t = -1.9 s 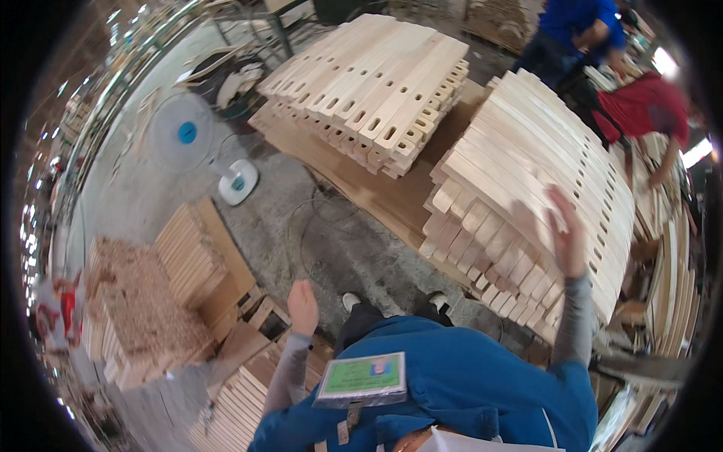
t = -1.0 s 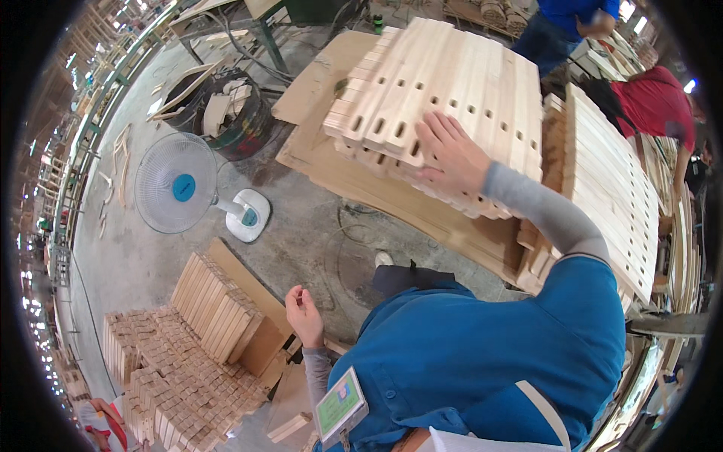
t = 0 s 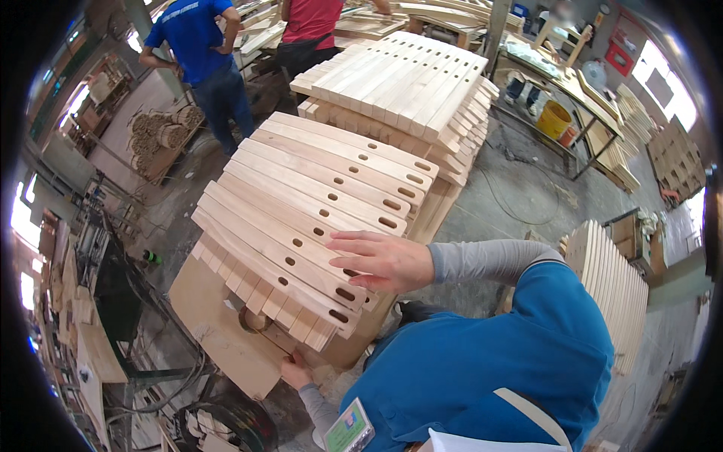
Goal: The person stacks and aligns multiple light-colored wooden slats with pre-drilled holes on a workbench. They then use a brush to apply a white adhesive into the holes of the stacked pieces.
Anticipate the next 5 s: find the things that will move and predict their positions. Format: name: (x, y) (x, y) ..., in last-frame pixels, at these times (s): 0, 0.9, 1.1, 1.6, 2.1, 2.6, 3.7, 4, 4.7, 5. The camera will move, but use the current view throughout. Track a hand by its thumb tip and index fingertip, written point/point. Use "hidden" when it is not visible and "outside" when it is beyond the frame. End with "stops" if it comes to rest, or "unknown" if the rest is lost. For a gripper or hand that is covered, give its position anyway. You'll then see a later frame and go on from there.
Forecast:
thin wooden glue brush: (272, 341) (373, 305) (431, 279) (487, 244) (399, 105) (388, 67) (455, 105) (432, 117) (347, 111) (339, 120)
round cup of white glue: (255, 319) (255, 319) (255, 319) (255, 319) (213, 374) (335, 281) (457, 161) (451, 170) (457, 247) (456, 253)
grey-green sandpaper piece: (235, 303) (235, 303) (235, 303) (231, 312) (208, 405) (367, 335) (507, 203) (497, 203) (505, 256) (506, 259)
left hand: (297, 351)/(292, 360) (202, 319)/(207, 316) (216, 303)/(211, 300) (233, 311)/(235, 308) (214, 406)/(211, 391) (358, 342)/(328, 330) (476, 217)/(444, 225) (470, 211)/(442, 222) (491, 262)/(473, 268) (493, 267)/(480, 262)
right hand: (356, 284)/(336, 265) (366, 310)/(342, 283) (433, 275)/(411, 250) (458, 212)/(448, 190) (391, 101)/(371, 93) (396, 55)/(386, 57) (460, 111)/(454, 113) (428, 103)/(424, 110) (339, 104)/(334, 110) (340, 122)/(333, 129)

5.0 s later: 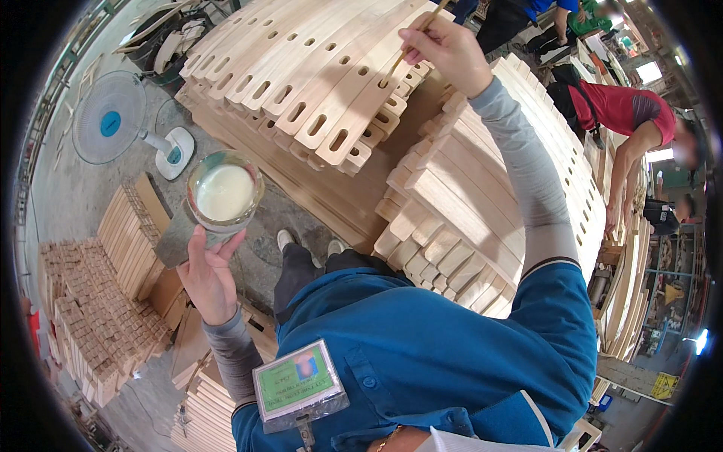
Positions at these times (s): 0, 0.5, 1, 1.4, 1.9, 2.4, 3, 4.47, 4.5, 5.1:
thin wooden glue brush: (415, 41) (410, 34) (398, 18) (381, 21) (399, 76) (368, 70) (364, 14) outside (361, 2) (343, 67)
round cup of white glue: (225, 192) (227, 190) (224, 187) (232, 165) (281, 127) (290, 122) (234, 152) (220, 133) (224, 128) (256, 112)
grey-green sandpaper piece: (177, 237) (179, 235) (174, 234) (177, 215) (188, 177) (214, 167) (177, 200) (155, 188) (155, 185) (182, 162)
left hand: (194, 235)/(208, 222) (195, 231)/(208, 216) (193, 228)/(201, 209) (194, 208)/(191, 183) (214, 164)/(212, 123) (236, 159)/(237, 132) (196, 192)/(210, 177) (173, 176)/(167, 147) (175, 172)/(170, 141) (205, 152)/(204, 123)
right hand: (403, 33)/(404, 39) (395, 35)/(401, 39) (376, 22)/(383, 24) (367, 30)/(371, 23) (401, 68)/(391, 67) (397, 41)/(387, 47) (348, 17)/(358, 19) outside outside (355, 47)/(348, 50)

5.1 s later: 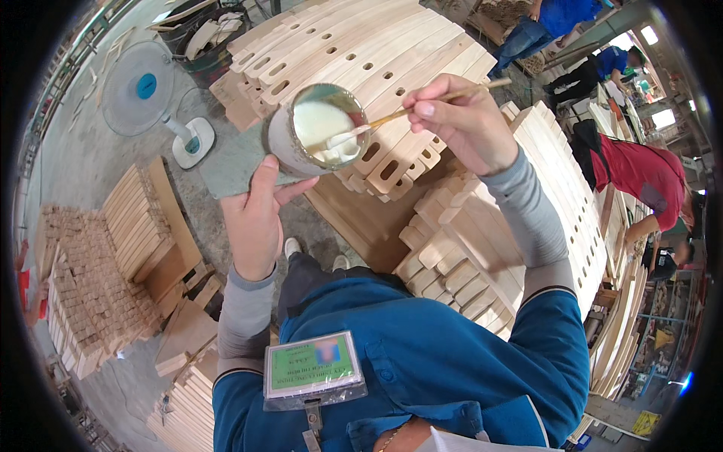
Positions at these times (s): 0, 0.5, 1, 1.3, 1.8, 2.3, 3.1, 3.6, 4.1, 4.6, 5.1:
thin wooden glue brush: (416, 108) (386, 29) (390, 26) (404, 50) (402, 117) (355, 58) (326, 53) (360, 92) (362, 122) (380, 61) (356, 61)
round cup of white glue: (320, 130) (260, 155) (246, 161) (253, 151) (274, 151) (262, 176) (246, 178) (262, 166) (282, 159) (255, 170) (253, 169)
grey-green sandpaper piece: (237, 164) (200, 197) (188, 210) (184, 202) (195, 202) (209, 215) (191, 225) (196, 216) (215, 207) (199, 216) (195, 218)
left hand: (264, 160)/(264, 129) (223, 190)/(224, 168) (210, 201)/(214, 180) (209, 191)/(199, 160) (223, 189)/(212, 152) (229, 206)/(244, 195) (211, 215)/(208, 189) (219, 204)/(209, 173) (239, 197)/(228, 167) (220, 207)/(216, 182) (217, 208)/(221, 189)
right hand: (430, 93)/(422, 94) (373, 26)/(382, 29) (381, 15)/(391, 23) (413, 29)/(410, 35) (407, 93)/(404, 106) (349, 42)/(353, 51) (307, 69)/(319, 63) (352, 82)/(347, 83) (379, 97)/(372, 102) (369, 54)/(373, 61) (335, 77)/(345, 74)

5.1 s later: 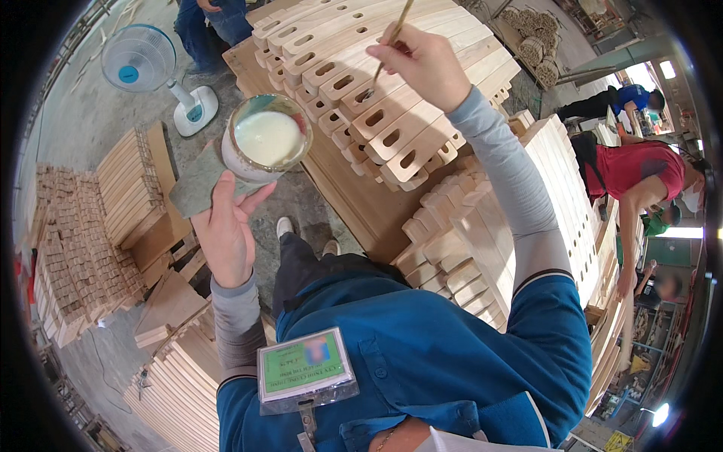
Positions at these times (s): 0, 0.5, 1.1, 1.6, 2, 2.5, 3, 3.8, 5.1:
thin wooden glue brush: (392, 43) (425, 61) (392, 113) (431, 67) (398, 73) (440, 78) (457, 161) (439, 93) (472, 157)
round cup of white glue: (267, 138) (279, 140) (310, 136) (275, 138) (277, 137) (291, 136) (320, 131) (284, 151) (336, 150)
grey-green sandpaper piece: (198, 184) (205, 184) (231, 176) (207, 178) (207, 178) (207, 172) (226, 174) (214, 186) (239, 189)
left hand: (222, 175)/(229, 156) (232, 176)/(221, 141) (258, 170)/(250, 134) (233, 172)/(233, 147) (233, 172)/(230, 145) (239, 169)/(236, 136) (266, 169)/(257, 127) (240, 183)/(248, 164) (277, 181)/(272, 138)
right hand: (368, 55)/(377, 54) (439, 49)/(428, 44) (423, 85)/(416, 90) (412, 64)/(414, 69) (378, 89)/(388, 88) (438, 76)/(432, 71) (463, 145)/(456, 153) (425, 90)/(426, 92) (478, 140)/(474, 150)

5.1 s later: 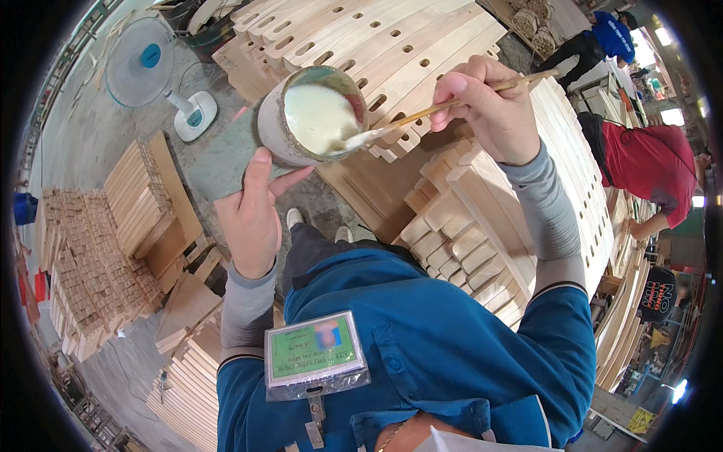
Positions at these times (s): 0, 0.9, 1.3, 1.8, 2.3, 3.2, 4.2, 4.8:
thin wooden glue brush: (450, 104) (427, 73) (426, 79) (502, 67) (549, 98) (570, 129) (539, 370) (604, 370)
round cup of white glue: (314, 116) (281, 127) (269, 133) (285, 158) (298, 122) (298, 135) (430, 171) (588, 295)
grey-green sandpaper piece: (224, 165) (212, 169) (202, 178) hidden hidden (268, 92) (365, 134) (586, 273)
left hand: (258, 152)/(252, 115) (236, 162)/(253, 152) (227, 170)/(243, 159) (232, 149)/(251, 132) (263, 102)/(280, 95) (278, 98)/(299, 100) (377, 151)/(404, 137) (587, 291)/(599, 253)
right hand: (452, 85)/(451, 97) (406, 92)/(413, 93) (404, 96)/(413, 94) (514, 58)/(508, 56) (564, 92)/(558, 92) (594, 134)/(584, 129) (546, 378)/(546, 375) (606, 374)/(609, 369)

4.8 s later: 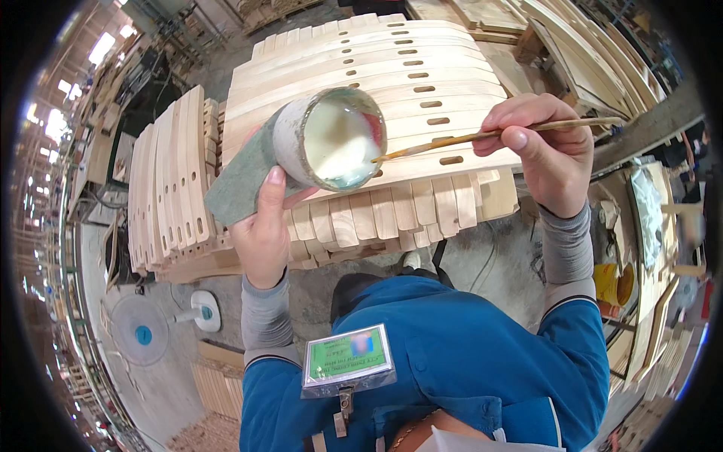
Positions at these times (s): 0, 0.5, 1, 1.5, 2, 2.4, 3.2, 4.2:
thin wooden glue brush: (495, 133) (406, 117) outside (350, 4) (352, 6) (353, 9) (371, 17) (312, 57)
round cup of white glue: (331, 140) (305, 108) (274, 135) (272, 144) (270, 143) (271, 141) (273, 141) (246, 123)
grey-green sandpaper piece: (243, 176) (233, 145) (228, 164) (227, 172) (225, 173) (226, 173) (227, 172) (196, 166)
left hand: (276, 169)/(263, 130) (258, 133)/(253, 109) (242, 158)/(244, 144) (240, 166)/(237, 153) (238, 165)/(239, 152) (239, 163)/(237, 151) (240, 164)/(237, 151) (209, 155)/(204, 136)
right hand: (510, 132)/(503, 121) (408, 101)/(409, 108) outside (334, 1)/(348, 3) outside (338, 9)/(352, 10) (359, 14)/(368, 18) (332, 23)/(328, 26)

